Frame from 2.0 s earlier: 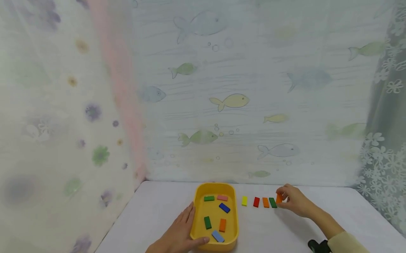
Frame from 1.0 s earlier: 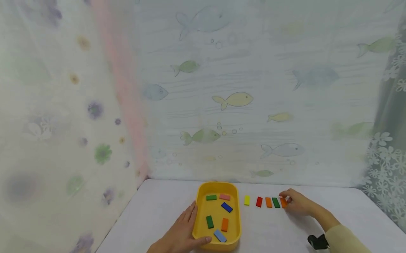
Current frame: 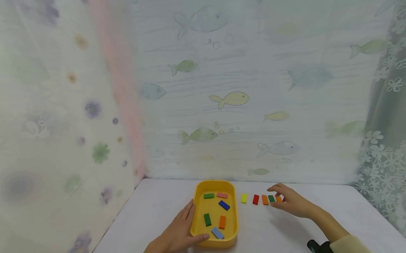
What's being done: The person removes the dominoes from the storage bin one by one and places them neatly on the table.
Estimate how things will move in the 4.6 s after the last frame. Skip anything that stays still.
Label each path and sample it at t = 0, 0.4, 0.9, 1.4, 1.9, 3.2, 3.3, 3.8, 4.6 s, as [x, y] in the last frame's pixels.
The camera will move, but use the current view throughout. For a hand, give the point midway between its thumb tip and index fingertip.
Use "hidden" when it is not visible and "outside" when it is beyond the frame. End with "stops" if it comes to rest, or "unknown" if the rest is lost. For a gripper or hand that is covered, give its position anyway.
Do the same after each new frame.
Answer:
light blue domino: [218, 233] [218, 233] [218, 233] [217, 233] [207, 228] [212, 198] [215, 196] [230, 192] [243, 200]
right hand: [265, 198] [241, 202] [217, 225] [214, 234] [203, 229] [208, 199] [211, 197] [226, 193] [240, 202]

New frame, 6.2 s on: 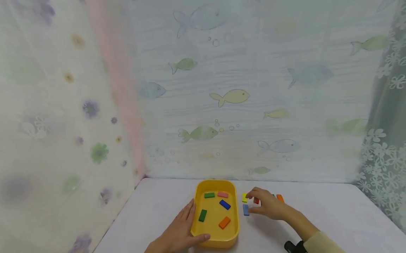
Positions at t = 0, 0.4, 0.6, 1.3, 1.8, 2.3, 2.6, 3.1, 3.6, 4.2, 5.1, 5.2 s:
orange domino: [225, 223] [225, 223] [225, 223] [216, 222] [211, 221] [208, 221] [208, 219] [207, 220] [205, 214] [220, 202] [256, 203] [257, 204]
right hand: [244, 205] [234, 206] [225, 212] [215, 224] [208, 222] [204, 223] [203, 223] [202, 223] [201, 216] [215, 203] [251, 204] [252, 206]

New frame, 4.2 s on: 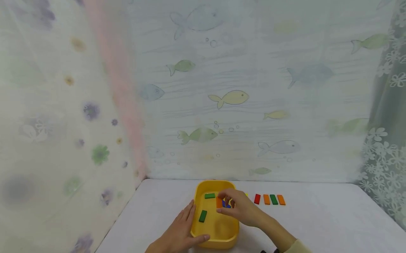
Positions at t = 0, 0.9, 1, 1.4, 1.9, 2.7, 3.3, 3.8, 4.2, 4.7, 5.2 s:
orange domino: [219, 203] [256, 203] [257, 205] [256, 211] stops
right hand: [214, 203] [251, 204] [252, 206] [252, 212] [250, 212] [249, 212] [246, 206] [219, 212] [205, 218] [199, 218] [198, 221]

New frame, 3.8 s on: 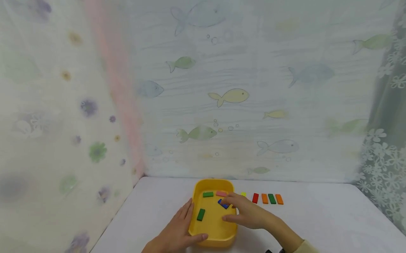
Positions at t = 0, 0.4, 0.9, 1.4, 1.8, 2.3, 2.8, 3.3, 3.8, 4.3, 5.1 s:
green domino: [200, 214] [200, 214] [200, 215] [201, 218] [200, 220] [202, 219] [204, 202] [213, 197] [232, 197] [253, 196] [262, 210]
right hand: [218, 212] [204, 217] [197, 217] [196, 220] [196, 222] [196, 222] [199, 203] [207, 198] [227, 199] [248, 199] [257, 212]

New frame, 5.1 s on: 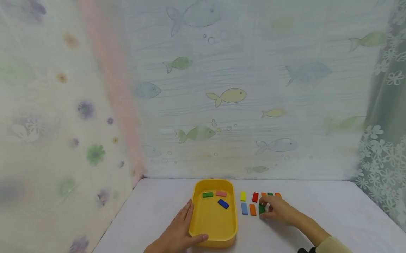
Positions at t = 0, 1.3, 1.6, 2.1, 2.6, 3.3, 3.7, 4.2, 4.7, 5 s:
dark blue domino: [223, 204] [223, 204] [223, 204] hidden hidden [213, 205] [209, 208] [208, 209] [204, 199] [208, 198]
right hand: [257, 211] [249, 204] [231, 205] [210, 207] [210, 207] [212, 203] [205, 209] [203, 211] [200, 200] [204, 198]

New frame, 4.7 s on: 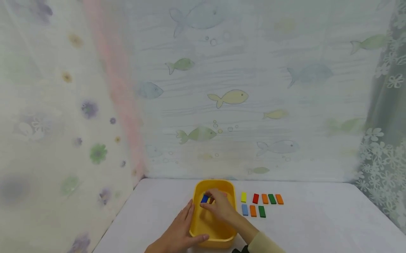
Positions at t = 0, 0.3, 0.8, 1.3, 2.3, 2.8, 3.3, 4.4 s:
dark blue domino: [205, 199] [209, 198] [225, 197] [250, 200] [271, 210] stops
right hand: [200, 200] [205, 198] [220, 197] [245, 201] [266, 212] [264, 212] [263, 210] [211, 205]

